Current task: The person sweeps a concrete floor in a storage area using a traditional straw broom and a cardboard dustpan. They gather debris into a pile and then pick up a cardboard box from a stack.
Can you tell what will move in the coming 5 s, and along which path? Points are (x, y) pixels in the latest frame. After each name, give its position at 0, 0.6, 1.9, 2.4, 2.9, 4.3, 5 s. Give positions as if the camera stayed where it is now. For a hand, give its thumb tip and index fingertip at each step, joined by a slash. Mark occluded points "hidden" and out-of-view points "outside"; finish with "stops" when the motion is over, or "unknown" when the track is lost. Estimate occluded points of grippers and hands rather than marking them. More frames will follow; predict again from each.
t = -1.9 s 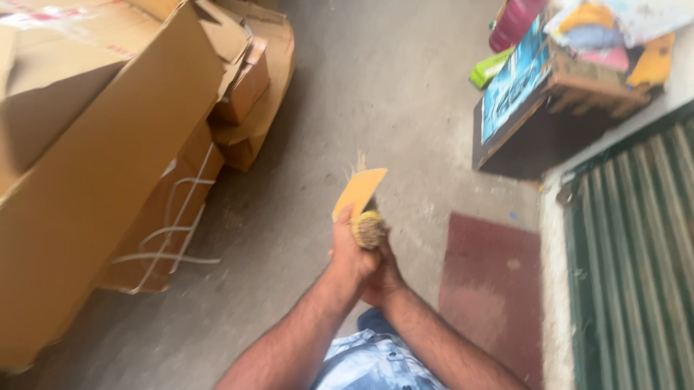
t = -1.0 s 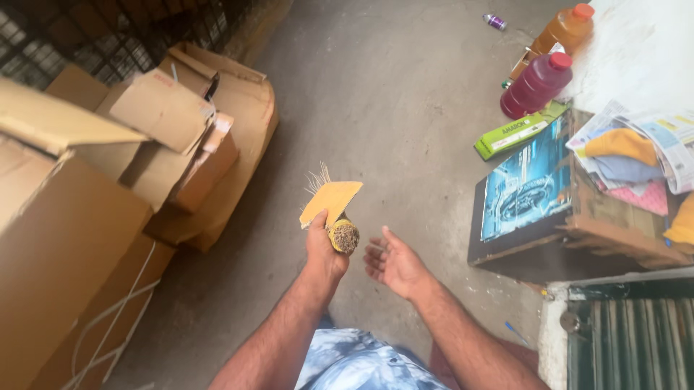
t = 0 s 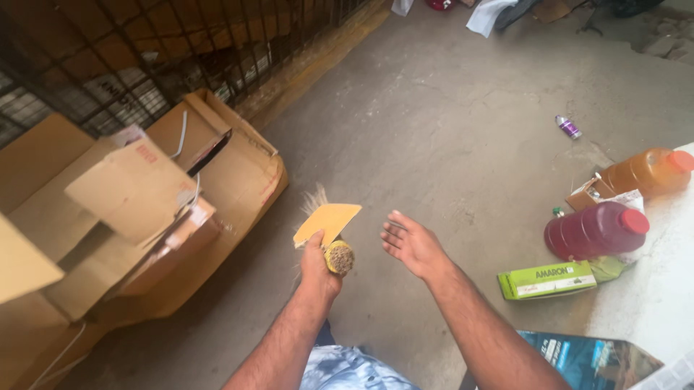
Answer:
straw broom with yellow binding: (331, 236) (369, 117) (234, 223) (211, 246) (208, 245) (216, 259) (243, 255)
flat yellow dustpan board: (326, 223) (371, 107) (219, 218) (197, 243) (193, 240) (199, 256) (228, 254)
small folded cardboard piece: (136, 193) (136, 193) (145, 190) (181, 139) (294, 180) stops
orange cardboard box marked fragile: (182, 247) (182, 247) (182, 247) (182, 247) (182, 247) (185, 215) (191, 155)
left hand: (321, 228)/(329, 225) (364, 111)/(371, 114) (219, 226)/(230, 223) (195, 252)/(206, 247) (194, 248)/(203, 245) (199, 264)/(207, 260) (234, 259)/(232, 257)
right hand: (398, 214)/(390, 216) (457, 155)/(451, 160) (145, 189)/(127, 155) (167, 138)/(164, 123) (168, 192)/(176, 190) (175, 190)/(177, 190) (122, 69)/(126, 65)

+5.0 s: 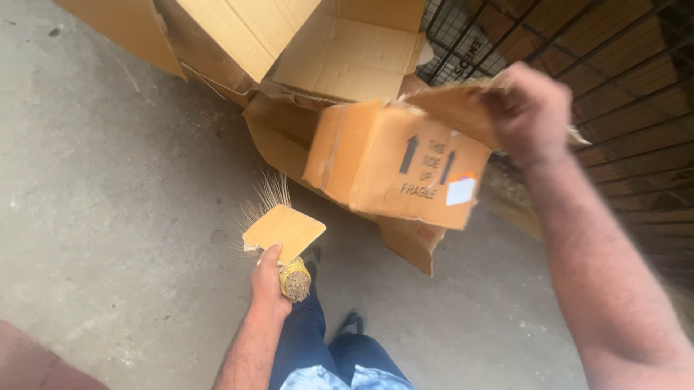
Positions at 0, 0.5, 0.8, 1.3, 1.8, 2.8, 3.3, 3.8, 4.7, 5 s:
straw broom with yellow binding: (284, 251) (231, 312) (109, 345) outside (574, 380) (400, 129) (334, 20) outside outside outside
flat yellow dustpan board: (284, 233) (235, 279) (133, 311) (161, 342) (515, 316) (397, 116) (344, 29) outside outside outside
orange cardboard box marked fragile: (401, 160) (439, 215) (312, 223) (343, 328) outside (534, 49) outside outside outside outside
left hand: (276, 244)/(283, 237) (226, 296)/(235, 281) (122, 329)/(136, 314) (162, 366)/(176, 347) (525, 346)/(518, 324) (399, 137)/(399, 128) (345, 43)/(350, 40) outside outside outside
right hand: (480, 88)/(487, 93) (531, 107)/(555, 109) (366, 168)/(390, 174) (409, 261)/(431, 251) outside outside outside outside outside outside

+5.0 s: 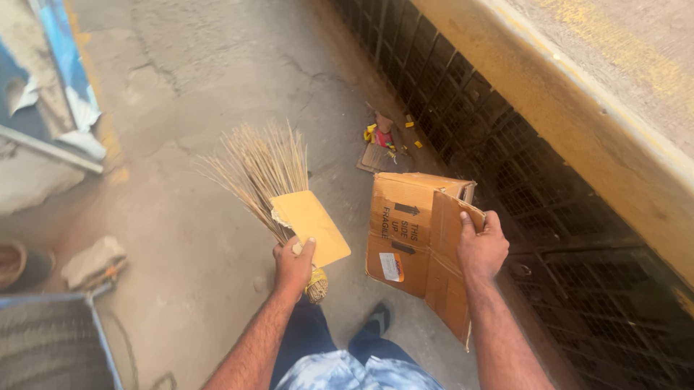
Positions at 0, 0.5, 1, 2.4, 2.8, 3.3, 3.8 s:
straw broom with yellow binding: (278, 195) (295, 139) (304, 132) (307, 157) stops
flat yellow dustpan board: (310, 226) (308, 199) (302, 203) (303, 216) (327, 226) (360, 206) (372, 215)
orange cardboard box marked fragile: (421, 238) (382, 243) (392, 254) (377, 226) (379, 231) (374, 243) (362, 255)
left hand: (313, 242)/(307, 237) (307, 218)/(299, 216) (296, 220)/(291, 216) (295, 242)/(294, 226) (328, 234)/(333, 222) (339, 232)/(341, 220) (346, 230)/(347, 226)
right hand: (464, 213)/(475, 226) (399, 231)/(413, 237) (405, 213)/(426, 219) (348, 250)/(337, 239) (348, 194)/(356, 188) (353, 218)/(359, 223) (360, 210)/(368, 217)

